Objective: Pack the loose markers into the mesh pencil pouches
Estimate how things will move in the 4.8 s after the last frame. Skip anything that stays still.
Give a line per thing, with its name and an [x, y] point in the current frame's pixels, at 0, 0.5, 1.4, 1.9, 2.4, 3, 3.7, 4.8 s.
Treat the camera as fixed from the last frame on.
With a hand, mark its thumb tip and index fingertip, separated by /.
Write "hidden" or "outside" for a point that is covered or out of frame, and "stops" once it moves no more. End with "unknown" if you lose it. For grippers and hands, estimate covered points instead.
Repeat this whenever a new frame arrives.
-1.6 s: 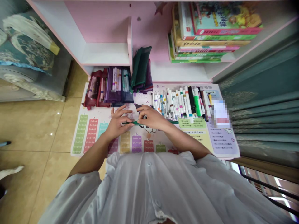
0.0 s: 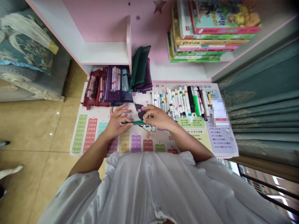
right hand: [144, 121]/[145, 123] [147, 120]/[148, 122] [151, 119]/[153, 122] [154, 119]/[156, 122] [155, 119]/[158, 122] [159, 119]/[161, 122] [162, 119]/[165, 122] [166, 119]/[169, 121]

